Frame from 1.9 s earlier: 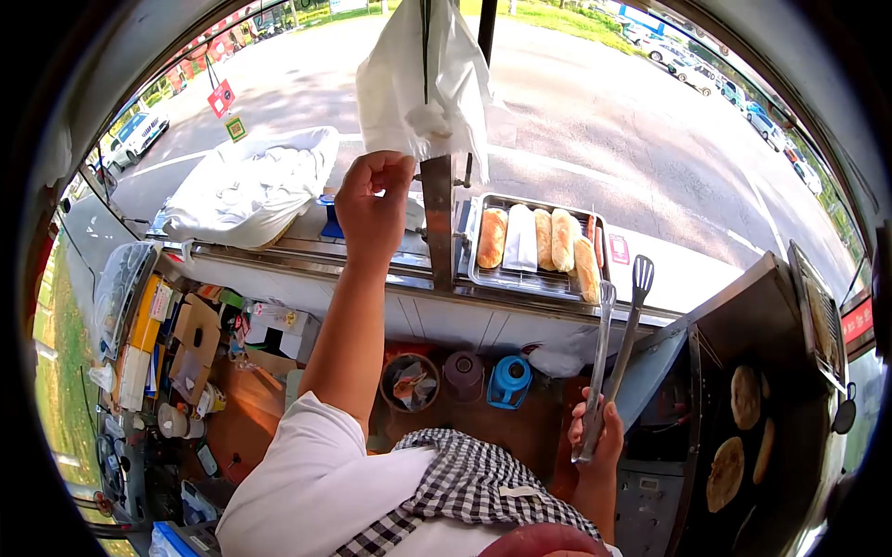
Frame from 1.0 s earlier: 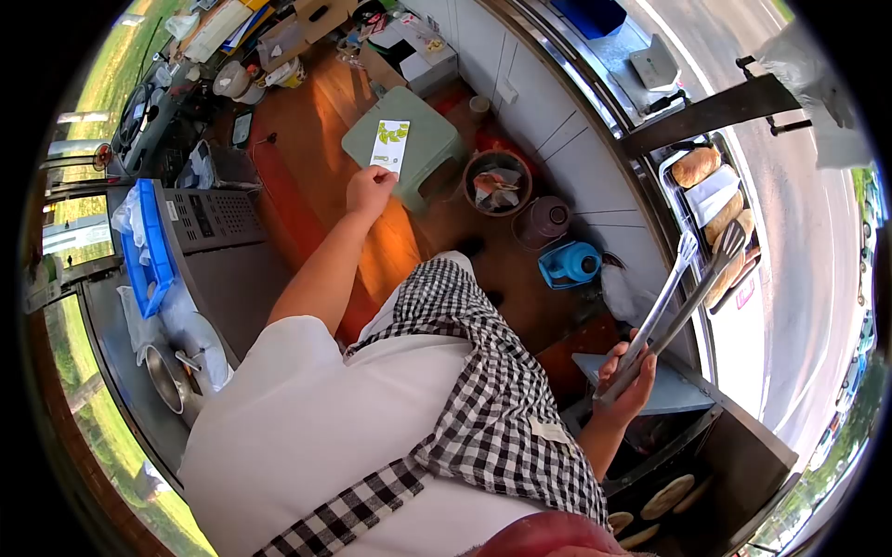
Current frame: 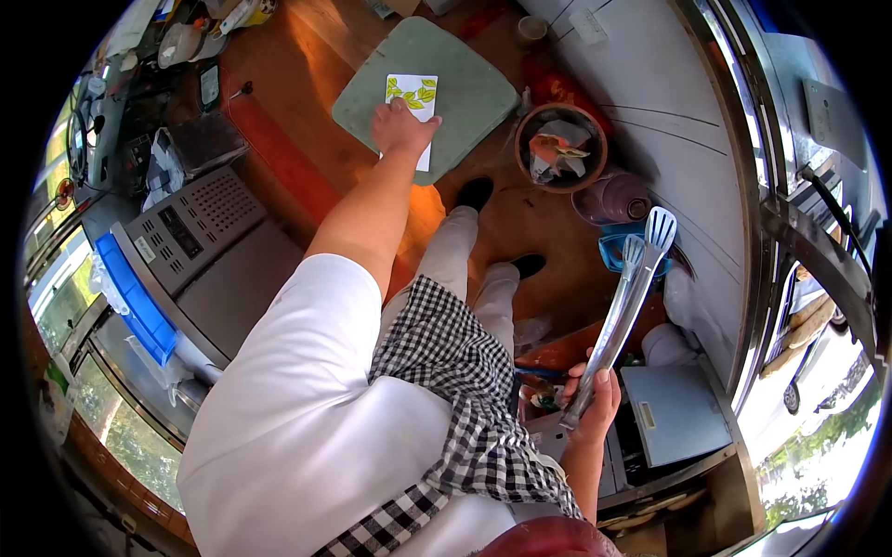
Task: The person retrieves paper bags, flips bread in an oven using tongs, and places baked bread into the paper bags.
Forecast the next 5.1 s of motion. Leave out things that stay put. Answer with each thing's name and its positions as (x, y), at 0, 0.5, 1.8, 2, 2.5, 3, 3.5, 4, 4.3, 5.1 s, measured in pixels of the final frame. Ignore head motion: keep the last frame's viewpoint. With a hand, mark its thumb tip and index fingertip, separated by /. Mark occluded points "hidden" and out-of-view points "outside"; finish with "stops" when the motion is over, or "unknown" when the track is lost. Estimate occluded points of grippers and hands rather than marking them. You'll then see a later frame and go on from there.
metal tongs: (617, 317) (631, 302) (714, 423) (705, 421) (731, 434) (735, 434) (742, 429) (737, 451) (732, 445) (700, 487)
white paper bag: (410, 120) (398, 119) (652, 422) (657, 455) (671, 468) (661, 487) (670, 481) (666, 492) (652, 484) (692, 470)
left hand: (434, 122)/(400, 105) (408, 119)/(398, 119) (630, 395)/(638, 356) (646, 422)/(656, 387) (647, 435)/(696, 446) (650, 465)/(672, 466) (651, 467)/(670, 460) (645, 471)/(671, 456) (643, 464)/(651, 457) (700, 443)/(706, 441)
right hand: (606, 370)/(593, 352) (618, 360)/(605, 340) (663, 465)/(670, 426) (660, 454)/(673, 424) (679, 455)/(690, 437) (690, 450)/(699, 432) (695, 445)/(702, 425) (690, 466)/(699, 456) (682, 457)/(691, 448) (652, 511)/(668, 490)

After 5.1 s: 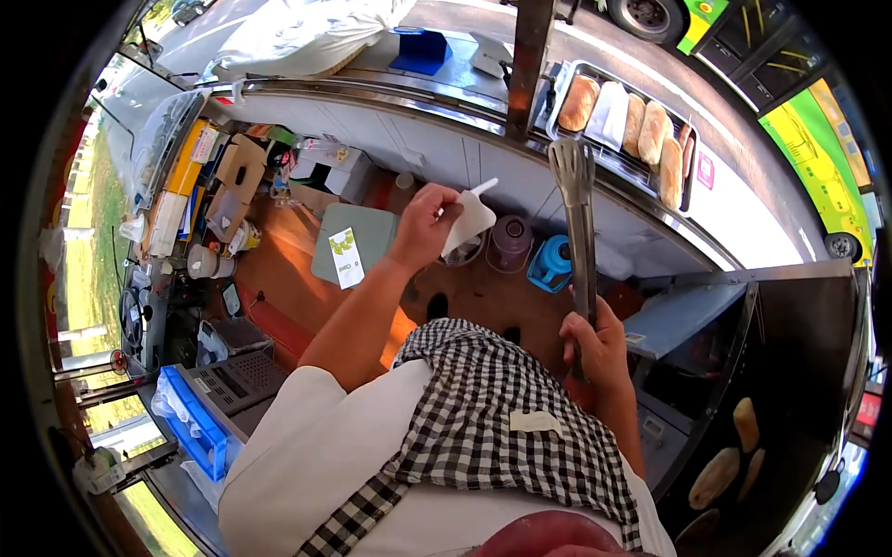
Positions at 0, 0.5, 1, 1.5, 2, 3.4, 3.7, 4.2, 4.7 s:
metal tongs: (581, 251) (562, 289) (581, 311) (584, 316) (585, 290) (703, 237) (710, 227) (698, 214) (693, 208)
white paper bag: (468, 219) (479, 200) (506, 214) (534, 228) (509, 181) (602, 162) (609, 174) (619, 175) (625, 173)
left hand: (458, 208)/(458, 203) (471, 204)/(478, 198) (500, 221)/(510, 214) (531, 245)/(543, 243) (495, 186)/(502, 180) (595, 158)/(601, 152) (604, 167)/(607, 161) (614, 166)/(615, 160) (620, 164)/(622, 159)
right hand: (573, 317)/(571, 291) (582, 359)/(572, 340) (601, 372)/(590, 355) (601, 362)/(597, 350) (596, 344)/(589, 342) (724, 270)/(710, 267) (721, 248)/(712, 248) (717, 235)/(705, 235) (706, 228)/(695, 226)

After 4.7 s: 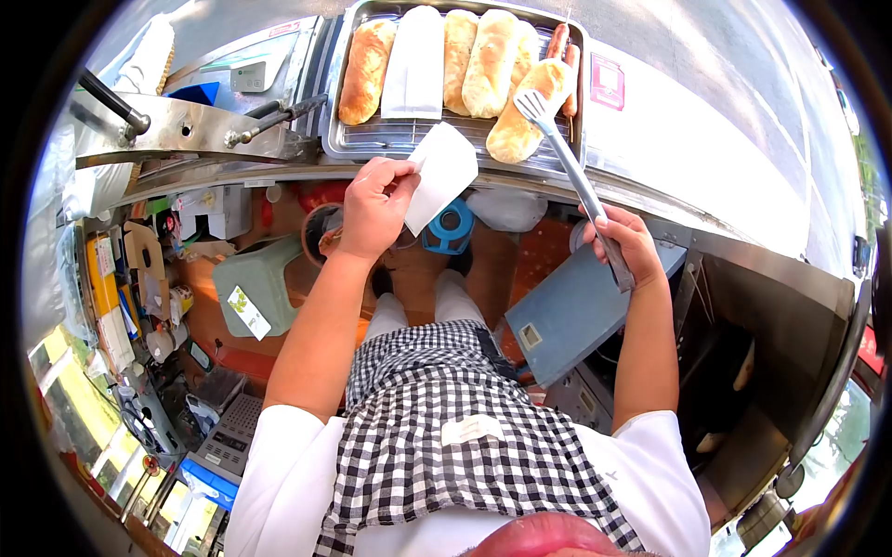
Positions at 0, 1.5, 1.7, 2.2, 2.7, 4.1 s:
metal tongs: (574, 184) (520, 128) (542, 126) (570, 160) (505, 197) (329, 292)
white paper bag: (438, 174) (413, 104) (379, 81) (372, 94) stops
long golden bread: (530, 110) (426, 48) (390, 27) (371, 32) stops
left hand: (414, 178)/(414, 169) (391, 85)/(386, 82) (364, 56)/(358, 51) (358, 130)/(351, 113) (156, 281)/(152, 274) (260, 317)/(252, 325)
right hand: (599, 219)/(583, 209) (536, 212)/(538, 176) (547, 207)/(551, 175) (566, 232)/(567, 208) (505, 272)/(502, 241) (334, 338)/(346, 311)

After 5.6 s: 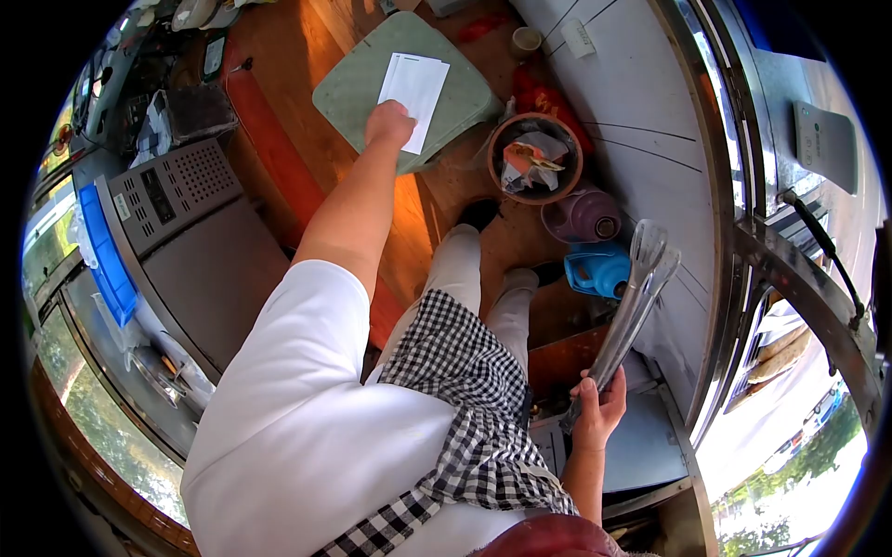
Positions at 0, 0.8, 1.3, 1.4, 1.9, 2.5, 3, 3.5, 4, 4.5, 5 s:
metal tongs: (623, 323) (634, 326) (642, 363) (640, 386) (631, 460) (648, 469) (704, 503) (747, 438) (758, 427) (771, 466) (769, 469)
white paper bag: (413, 100) (392, 100) (425, 97) (440, 103) (642, 262) (668, 318) (713, 333) (705, 365) (731, 361) (760, 369) (750, 379)
white paper bag: (426, 97) (414, 116) stops
long golden bread: (780, 356) (780, 356) (780, 356) (780, 356) (780, 356) (780, 356) (780, 356) (780, 356) (784, 367) (811, 414) (809, 426)
left hand: (413, 121)/(402, 114) (393, 120)/(396, 110) (414, 122)/(409, 112) (446, 134)/(446, 122) (650, 392)/(678, 413) (684, 415)/(694, 427) (738, 415)/(745, 421) (731, 429)/(737, 428) (754, 422)/(759, 416) (775, 425)/(778, 419) (773, 430)/(774, 421)
right hand: (586, 379)/(608, 358) (598, 381)/(615, 358) (607, 432)/(624, 395) (609, 452)/(620, 417) (610, 505)/(627, 472) (626, 501)/(631, 474) (673, 535)/(678, 513) (731, 460)/(729, 447) (743, 449)/(744, 431) (747, 490)/(755, 468) (745, 491)/(753, 471)

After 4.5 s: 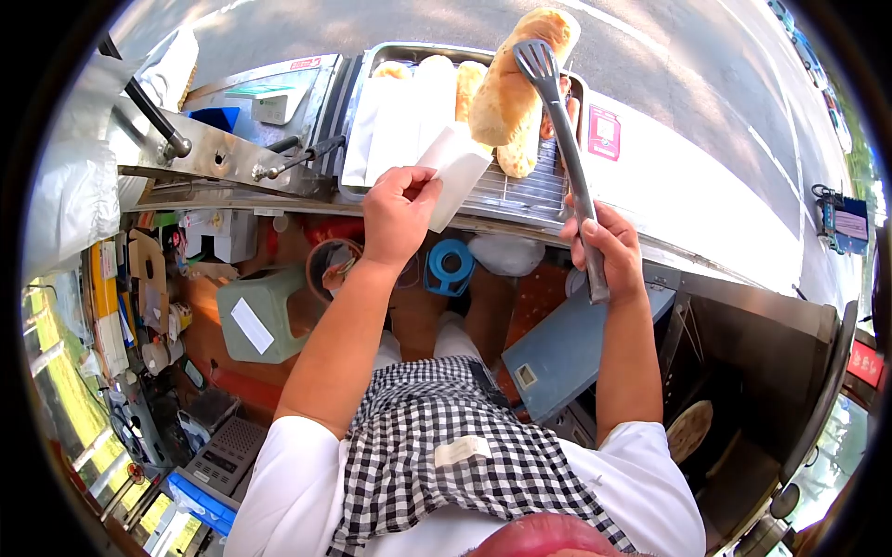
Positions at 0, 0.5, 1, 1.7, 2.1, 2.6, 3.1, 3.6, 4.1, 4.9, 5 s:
metal tongs: (570, 164) (578, 170) (574, 172) (539, 201) (542, 168) (545, 183) (511, 231) (404, 297) (363, 300) (323, 327) (310, 336)
white paper bag: (453, 174) (474, 185) (478, 189) (453, 152) (422, 150) (396, 140) (407, 143) stops
white paper bag: (252, 326) (252, 326) (252, 326) (252, 326) (252, 326) (252, 326) (252, 326) (252, 326) (254, 320) (226, 321) (228, 317)
long golden bread: (523, 78) (532, 81) (530, 76) (473, 95) (437, 82) (394, 81) (411, 74) stops
left hand: (437, 183)/(432, 178) (463, 179)/(457, 175) (472, 169)/(471, 165) (446, 152)/(439, 148) (406, 133)/(402, 134) (387, 119)/(376, 107) (292, 311)/(285, 302) (258, 342)/(258, 344) (266, 332)/(259, 332) (238, 323)/(236, 319) (235, 319)/(233, 315)
right hand: (589, 223)/(569, 199) (592, 228)/(577, 202) (589, 237)/(580, 209) (562, 276)/(557, 240) (559, 240)/(555, 209) (549, 248)/(547, 225) (515, 280)/(507, 260) (394, 337)/(415, 307) (360, 342)/(375, 320) (341, 369)/(344, 350) (338, 377)/(336, 357)

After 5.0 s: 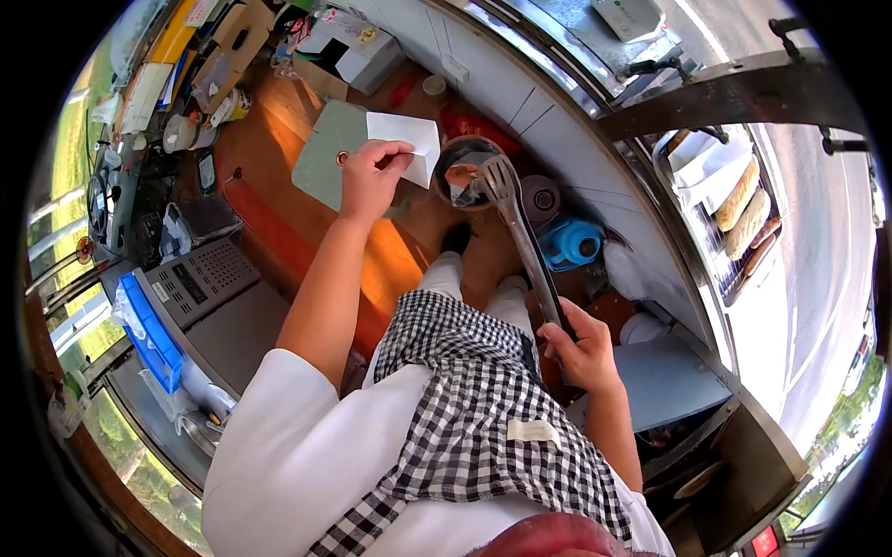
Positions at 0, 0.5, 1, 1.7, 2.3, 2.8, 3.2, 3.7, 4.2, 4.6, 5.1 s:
metal tongs: (531, 258) (566, 291) (592, 293) (617, 294) (736, 357) (747, 318) (757, 290) (784, 324) (783, 331) (778, 337) (777, 353)
white paper bag: (404, 146) (510, 170) (581, 193) (639, 220) (671, 234) (677, 270) (702, 275) (747, 283) (774, 302) (768, 323) (780, 314)
long golden bread: (747, 224) (747, 224) (747, 224) (747, 224) (747, 224) (747, 224) (750, 220) (795, 249) (805, 259) (805, 267) (802, 261)
left hand: (408, 155)/(409, 149) (509, 186)/(517, 181) (562, 203)/(575, 203) (606, 239)/(620, 242) (651, 229)/(666, 232) (654, 268)/(667, 268) (684, 270)/(694, 270) (742, 272)/(743, 265) (778, 288)/(777, 282) (770, 311)/(772, 305) (782, 298)/(786, 296)
right hand: (547, 329)/(548, 303) (583, 363)/(584, 333) (598, 365)/(602, 335) (614, 333)/(606, 315) (726, 403)/(719, 381) (742, 344)/(734, 330) (755, 314)/(747, 299) (769, 359)/(767, 337) (754, 373)/(766, 353) (749, 376)/(760, 357) (744, 393)/(758, 376)

